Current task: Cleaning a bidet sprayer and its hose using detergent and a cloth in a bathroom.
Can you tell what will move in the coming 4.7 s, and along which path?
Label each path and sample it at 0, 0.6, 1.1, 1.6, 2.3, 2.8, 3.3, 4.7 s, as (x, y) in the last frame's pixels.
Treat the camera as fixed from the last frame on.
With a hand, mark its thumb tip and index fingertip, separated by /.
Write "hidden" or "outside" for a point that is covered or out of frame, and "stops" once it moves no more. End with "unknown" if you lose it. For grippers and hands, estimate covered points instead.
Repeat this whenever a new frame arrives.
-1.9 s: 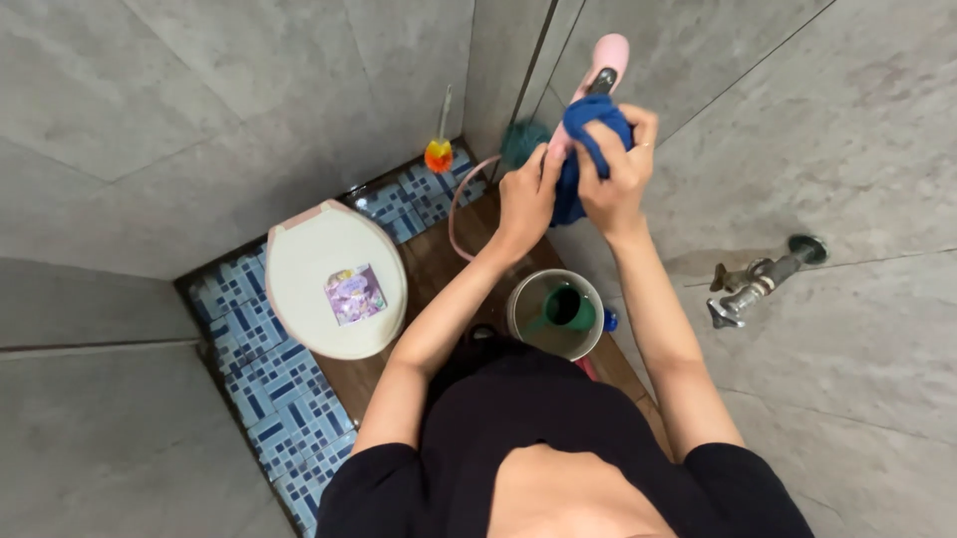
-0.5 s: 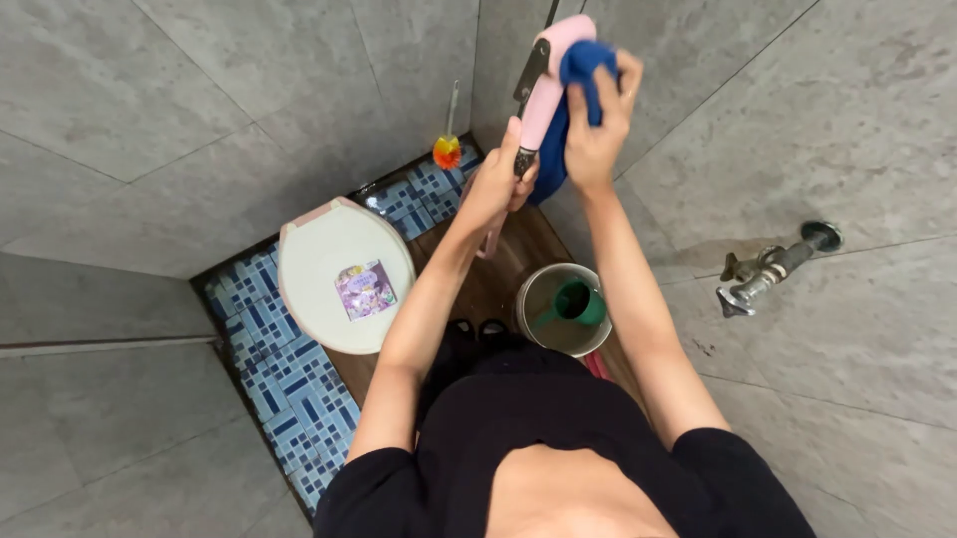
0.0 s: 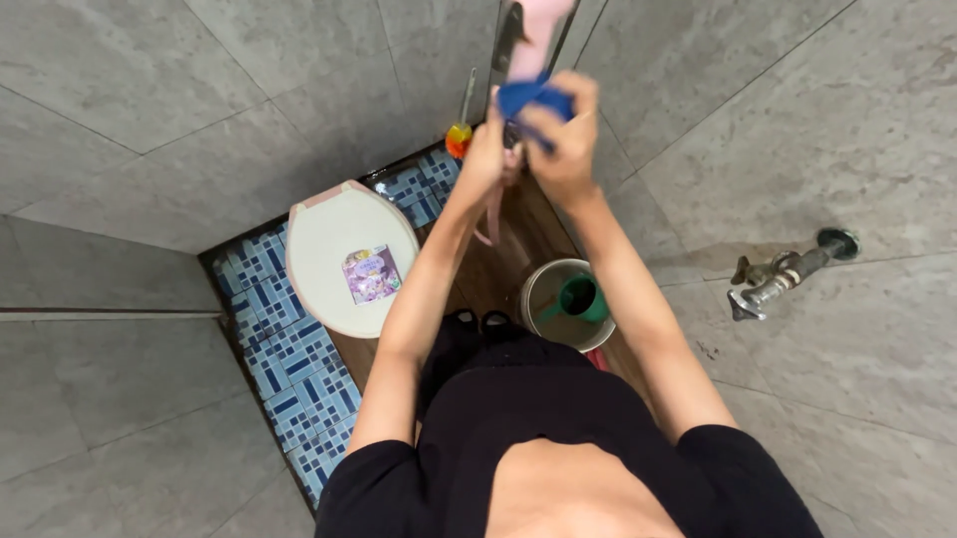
pink bidet sprayer with hose: (531, 52) (606, 67) (703, 84) (733, 48) (692, 35) (704, 24) (663, 23) (703, 60)
blue cloth: (535, 105) (573, 201) (713, 154) (676, 102) (655, 113) (659, 126) (654, 127) (709, 96)
left hand: (494, 91)/(511, 147) (594, 73)/(622, 92) (744, 63)/(748, 85) (744, 30)/(733, 56) outside/(709, 5) outside/(722, 1) outside/(680, 4) (720, 17)/(715, 32)
right hand: (532, 112)/(537, 99) (601, 165)/(599, 149) (770, 162)/(776, 127) (677, 97)/(721, 81) (659, 96)/(702, 75) (726, 72)/(665, 58) (642, 111)/(662, 83) (673, 86)/(737, 75)

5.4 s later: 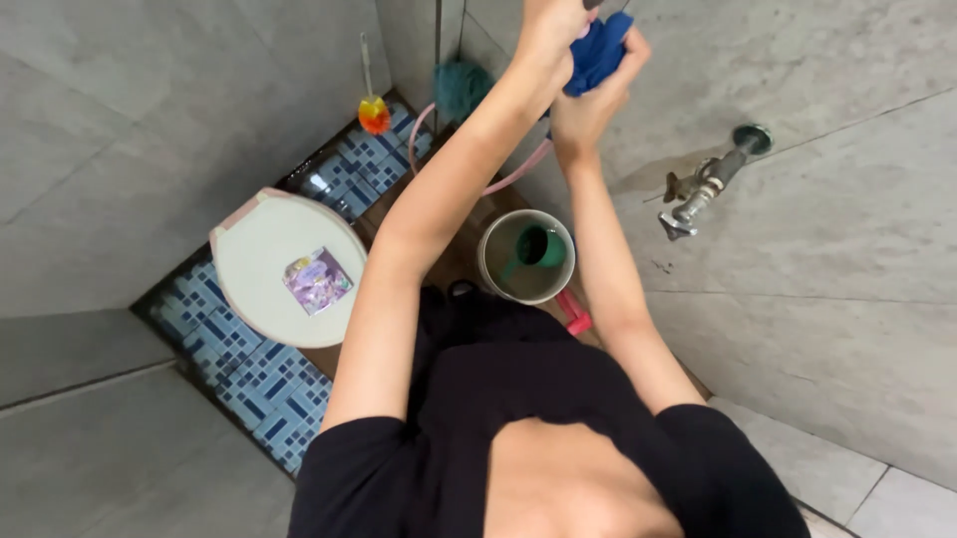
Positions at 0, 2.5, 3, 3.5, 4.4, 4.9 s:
pink bidet sprayer with hose: (591, 6) hidden hidden (412, 10) outside (501, 2)
blue cloth: (598, 54) (363, 186) (405, 146) (470, 194) (494, 114) (505, 64)
right hand: (563, 47)/(630, 23) (340, 194)/(337, 162) (425, 29)/(386, 80) (471, 163)/(458, 164) (508, 108)/(511, 83) (497, 60)/(506, 45)

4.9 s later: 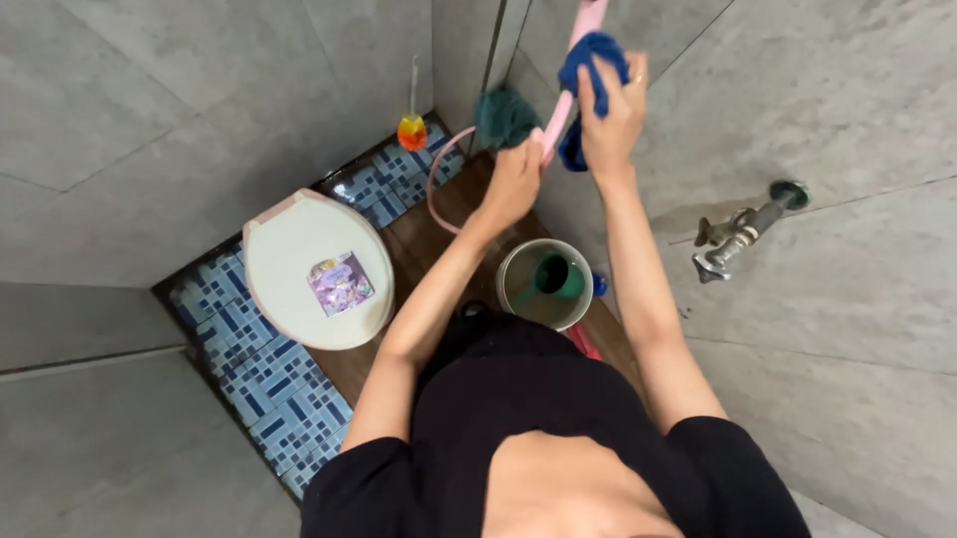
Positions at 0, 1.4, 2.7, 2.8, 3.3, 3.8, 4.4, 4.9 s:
pink bidet sprayer with hose: (589, 21) (619, 54) (625, 126) (616, 130) (593, 163) (581, 167) (589, 169) (606, 161)
blue cloth: (589, 78) (625, 141) (618, 217) (618, 216) (593, 235) (579, 237) (584, 239) (597, 236)
white bucket with green dipper: (544, 285) (544, 285) (544, 285) (544, 285) (544, 285) (556, 284) (564, 294) (552, 334)
left hand: (538, 135)/(545, 160) (589, 173)/(608, 189) (628, 212)/(625, 190) (628, 212)/(623, 191) (598, 236)/(593, 217) (584, 238)/(585, 217) (589, 239)/(590, 217) (603, 237)/(605, 213)
right hand: (582, 73)/(593, 60) (592, 143)/(627, 122) (648, 292)/(651, 286) (621, 315)/(618, 313) (551, 319)/(546, 329) (563, 328)/(585, 333) (558, 338)/(575, 336) (527, 383)/(550, 382)

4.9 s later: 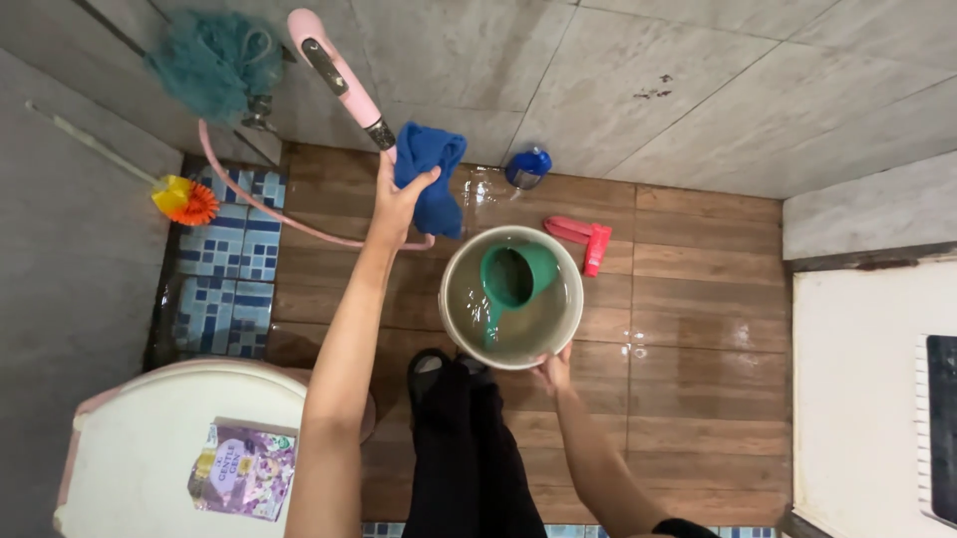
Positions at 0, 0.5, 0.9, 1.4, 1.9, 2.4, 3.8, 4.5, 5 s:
pink bidet sprayer with hose: (336, 72) (423, 59) (556, 114) (586, 118) (604, 114) (573, 95) (584, 89) (570, 98) (539, 62)
blue cloth: (431, 175) (492, 166) (563, 194) (580, 198) (575, 189) (564, 189) (593, 128) (576, 154) (542, 178)
white bucket with green dipper: (511, 297) (520, 319) stops
metal faucet handle: (645, 59) (645, 59) (645, 59) (665, 51) outside stops
left hand: (436, 170)/(413, 135) (495, 176)/(472, 132) (563, 214)/(547, 156) (576, 212)/(571, 157) (573, 202)/(575, 150) (583, 175)/(570, 154) (561, 138)/(570, 85) (578, 125)/(564, 79) (558, 93)/(560, 57)
right hand: (536, 357)/(560, 330) (587, 356)/(594, 339) outside (651, 8)/outside (601, 157)/(614, 148) (592, 168)/(577, 160) (614, 69)/(615, 63) (607, 120)/(581, 115) (565, 128)/(544, 135)

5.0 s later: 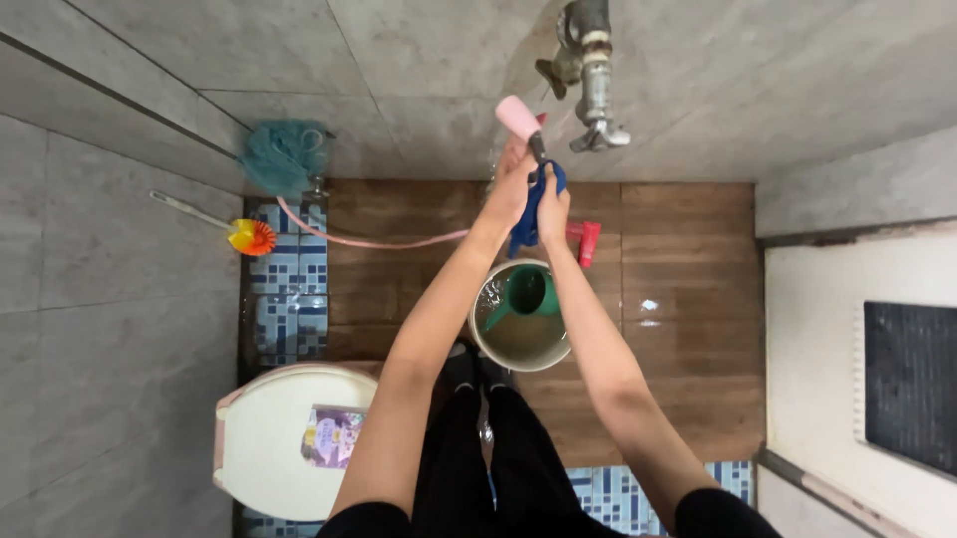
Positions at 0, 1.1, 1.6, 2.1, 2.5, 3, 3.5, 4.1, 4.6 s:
pink bidet sprayer with hose: (522, 126) (414, 88) (371, 66) (489, 102) (549, 103) (504, 106) (503, 115) (523, 121) (534, 118)
blue cloth: (535, 206) (488, 224) (480, 202) (552, 179) (566, 194) (555, 172) (550, 190) (567, 163) (555, 176)
left hand: (539, 149)/(539, 119) (444, 72)/(443, 111) (396, 29)/(401, 84) (526, 91)/(515, 121) (567, 125)/(569, 114) (533, 124)/(524, 105) (526, 126)/(520, 109) (542, 128)/(547, 122) (554, 130)/(553, 125)
right hand: (550, 166)/(534, 170) (460, 226)/(474, 228) (451, 189)/(471, 191) (527, 177)/(536, 167) (597, 153)/(577, 146) (556, 171)/(576, 158) (564, 172)/(572, 169) (562, 159)/(572, 150) (566, 149)/(566, 150)

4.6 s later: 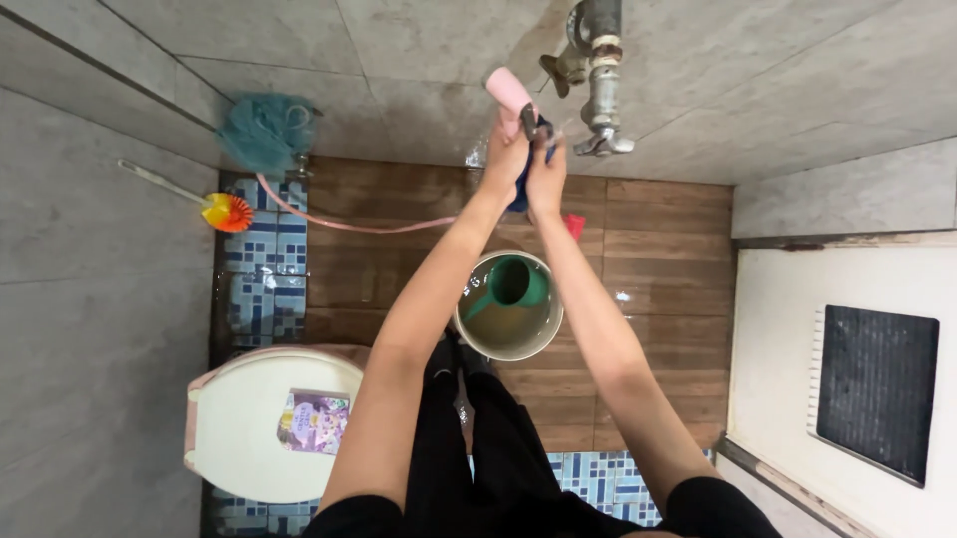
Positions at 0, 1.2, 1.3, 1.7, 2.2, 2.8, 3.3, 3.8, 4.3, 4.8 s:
pink bidet sprayer with hose: (514, 102) (455, 104) (436, 95) (429, 90) (353, 127) (176, 215) outside outside outside outside
blue cloth: (532, 161) (472, 80) (489, 85) (462, 90) (410, 127) (244, 176) outside (176, 321) (114, 374) (21, 351)
metal faucet handle: (604, 145) (604, 145) (604, 145) (604, 145) (544, 158) (458, 385) stops
left hand: (534, 115)/(533, 110) (464, 132)/(445, 87) (455, 124)/(438, 78) (480, 112)/(430, 52) (412, 147)/(385, 103) (233, 212)/(159, 164) outside outside outside outside
right hand: (545, 135)/(544, 137) outside/(470, 20) outside/(492, 27) (480, 37)/(454, 32) (566, 111)/(598, 82) (224, 144)/(231, 95) outside (145, 275)/(120, 291) (90, 391)/(48, 328) outside

